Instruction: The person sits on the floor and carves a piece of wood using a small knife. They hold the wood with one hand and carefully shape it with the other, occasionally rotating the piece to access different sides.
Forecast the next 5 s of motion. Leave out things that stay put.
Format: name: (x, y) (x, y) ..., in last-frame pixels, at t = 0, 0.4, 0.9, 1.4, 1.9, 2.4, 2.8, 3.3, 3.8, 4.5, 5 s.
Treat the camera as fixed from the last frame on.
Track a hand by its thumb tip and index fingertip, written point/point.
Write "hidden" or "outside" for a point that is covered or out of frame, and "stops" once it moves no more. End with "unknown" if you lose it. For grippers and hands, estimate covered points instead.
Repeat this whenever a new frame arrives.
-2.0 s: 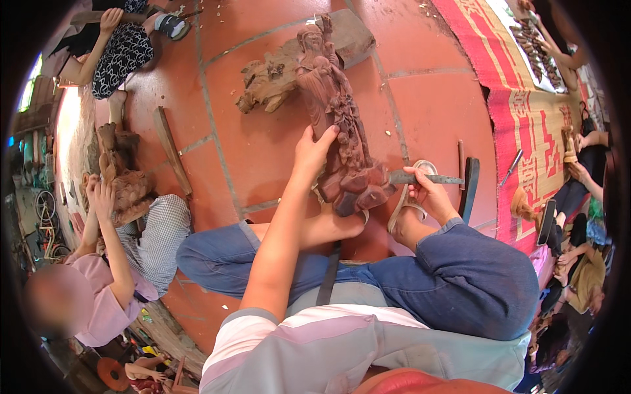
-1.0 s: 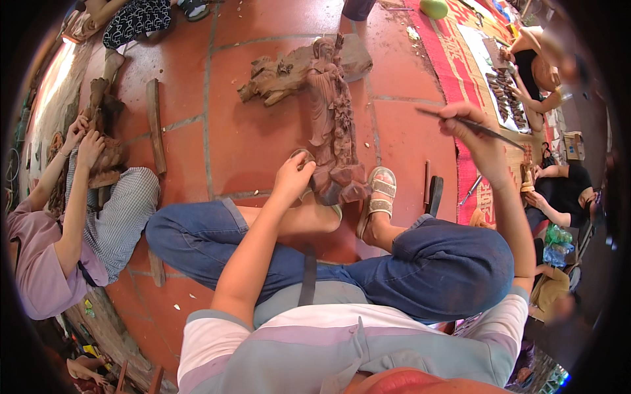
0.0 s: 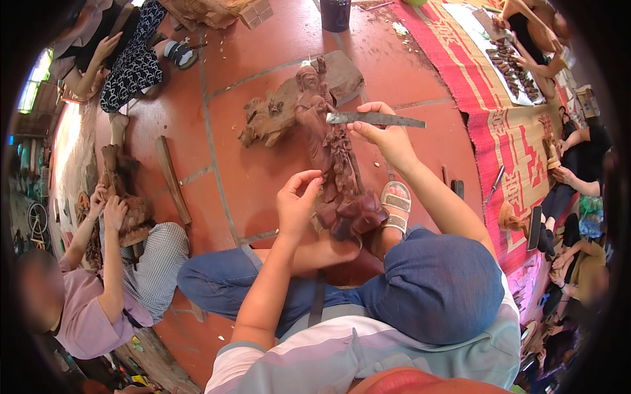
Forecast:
flat metal carving knife: (376, 119) (372, 142) (350, 165) (344, 162) (346, 168) (338, 154) (341, 171) (341, 155) (338, 170) (339, 172) (338, 157)
left hand: (318, 179)/(319, 172) (352, 192)/(352, 182) (316, 161)/(319, 151) (316, 141)/(318, 130) (320, 143)/(321, 134) (313, 136)/(314, 126) (317, 140)/(320, 131) (315, 135)/(317, 126) (319, 141)/(320, 132) (317, 143)/(319, 133) (315, 136)/(317, 126)
right hand: (359, 121)/(360, 111) (353, 137)/(360, 134) (334, 164)/(340, 156) (337, 153)/(331, 144) (338, 155)/(333, 148) (332, 146)/(329, 139) (336, 156)/(333, 148) (335, 149)/(332, 140) (334, 155)/(331, 146) (334, 159)/(330, 149) (333, 149)/(331, 142)

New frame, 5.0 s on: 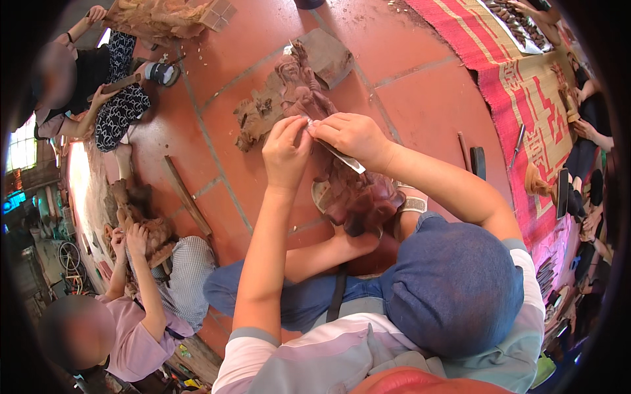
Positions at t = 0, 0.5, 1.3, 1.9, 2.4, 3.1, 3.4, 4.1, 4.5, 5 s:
flat metal carving knife: (336, 151) (340, 165) (333, 151) (323, 170) (329, 174) (334, 167) (333, 163) (325, 170) (327, 163) (324, 160)
right hand: (328, 143)/(324, 137) (331, 148)/(321, 140) (328, 145)/(320, 136) (322, 153)/(314, 143) (323, 155)/(319, 148) (328, 154)/(326, 148) (327, 150)/(324, 144) (325, 154)/(322, 147) (325, 161)/(318, 140) (318, 162)/(313, 141)

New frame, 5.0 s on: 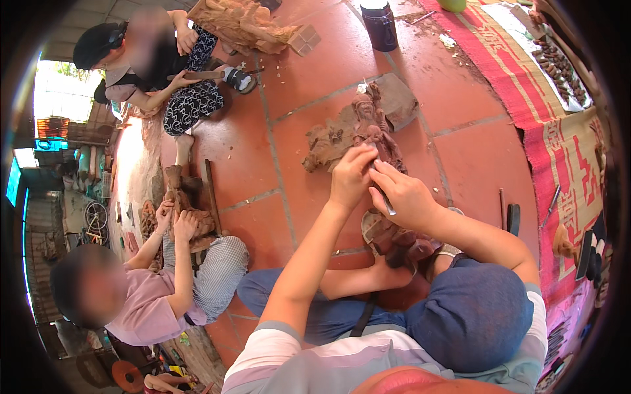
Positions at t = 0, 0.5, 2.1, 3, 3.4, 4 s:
right hand: (377, 194)/(376, 175) (374, 200)/(373, 176) (372, 194)/(367, 172) (383, 186)/(378, 171) (386, 185)/(379, 173) (383, 174)/(375, 168)

